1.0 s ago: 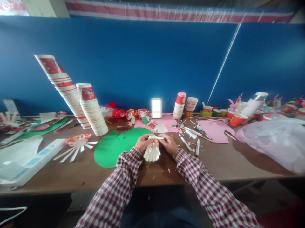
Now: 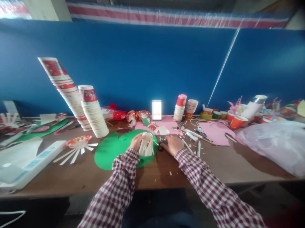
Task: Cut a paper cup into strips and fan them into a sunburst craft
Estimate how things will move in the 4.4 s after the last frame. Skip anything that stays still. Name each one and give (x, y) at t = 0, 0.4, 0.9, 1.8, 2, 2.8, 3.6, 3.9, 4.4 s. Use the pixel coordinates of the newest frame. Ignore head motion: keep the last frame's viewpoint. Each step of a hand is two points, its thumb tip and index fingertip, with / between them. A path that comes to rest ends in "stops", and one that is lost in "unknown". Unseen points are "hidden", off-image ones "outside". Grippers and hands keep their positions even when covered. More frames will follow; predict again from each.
paper cup cut into strips: (147, 144) (148, 146) (147, 148) (148, 150) stops
left hand: (146, 135)/(147, 135) (149, 137)/(146, 137) (149, 138)/(149, 138) (150, 141)/(150, 140) (151, 142)/(150, 140) (152, 142)/(151, 141) (152, 143)/(151, 142) (152, 143)/(152, 142) (153, 144)/(152, 140)
right hand: (162, 144)/(166, 141) (172, 148)/(169, 144) (163, 144)/(159, 137) (160, 151)/(158, 144) (160, 150)/(158, 144) (161, 150)/(158, 145) (161, 151)/(159, 146) stops

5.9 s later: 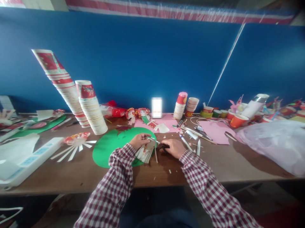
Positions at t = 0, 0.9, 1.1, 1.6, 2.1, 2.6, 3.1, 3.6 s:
right hand: (161, 149)/(161, 145) (160, 146)/(157, 139) (160, 150)/(155, 142) (160, 152)/(155, 145) (159, 153)/(158, 144) stops

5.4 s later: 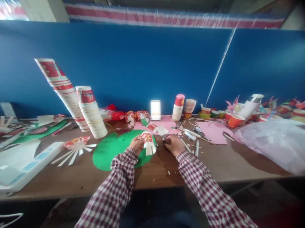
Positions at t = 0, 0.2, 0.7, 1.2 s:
paper cup cut into strips: (149, 142) (148, 142) (147, 139) (150, 135)
right hand: (165, 143)/(167, 141) (165, 143)/(168, 138) (168, 137)/(169, 142) (146, 146)/(150, 132)

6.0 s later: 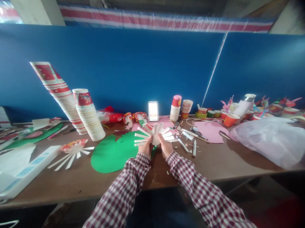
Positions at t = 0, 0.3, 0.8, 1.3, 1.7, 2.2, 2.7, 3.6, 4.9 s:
left hand: (153, 135)/(152, 135) (152, 135)/(152, 135) (152, 135)/(151, 136) (152, 137)/(151, 137) (151, 136)/(149, 137) (150, 135)/(148, 137) (136, 135)/(128, 133) (151, 148)/(156, 149) (150, 148)/(154, 147)

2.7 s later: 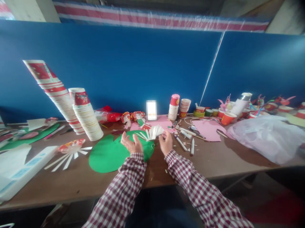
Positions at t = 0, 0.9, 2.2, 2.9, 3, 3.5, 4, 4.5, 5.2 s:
white marker with blue label: (181, 144) (181, 144) (181, 144) (181, 144) (181, 144) (185, 140) (193, 136) (211, 128) (196, 123)
left hand: (134, 135)/(126, 132) (150, 147)/(155, 148) (148, 147)/(152, 146) (149, 146)/(153, 146) (149, 146)/(153, 146) (150, 146)/(154, 145) (149, 146)/(153, 145) (148, 144)/(150, 139) (143, 143)/(142, 135)
right hand: (160, 136)/(164, 130) (156, 143)/(154, 143) (154, 144)/(153, 144) (180, 147)/(177, 141) (187, 146)/(185, 140) (182, 144)/(184, 144) (188, 142)/(188, 142) (204, 133)/(204, 134) (194, 126)/(195, 126)

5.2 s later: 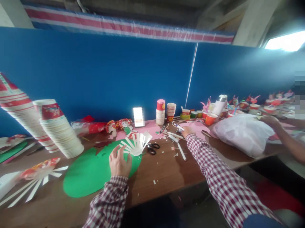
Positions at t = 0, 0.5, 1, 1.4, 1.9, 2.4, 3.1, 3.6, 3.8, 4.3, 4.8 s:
white marker with blue label: (180, 128) (180, 129) (169, 131) (170, 128) (150, 127) (132, 126) (147, 125) (144, 128) (141, 124) (128, 126) (130, 127)
small red and white paper piece: hidden hidden hidden hidden hidden hidden (135, 137) (133, 131) (128, 131) (125, 136) (126, 137)
left hand: (129, 154)/(127, 146) (126, 154)/(129, 150) (125, 155)/(130, 152) (125, 156)/(130, 151) (124, 157)/(128, 149) (129, 158)/(132, 150) (139, 140)/(138, 136) (137, 132)/(136, 131) (130, 133)/(129, 130) (123, 136)/(123, 137) (126, 136)/(126, 137)
right hand: (181, 130)/(182, 130) (182, 131)/(182, 130) (169, 132)/(171, 132) (171, 129)/(173, 129) (140, 130)/(141, 128) (134, 132)/(137, 131) (146, 130)/(147, 130) (144, 135)/(143, 133) (149, 133)/(146, 138) (140, 145)/(138, 143) (141, 145)/(138, 143)

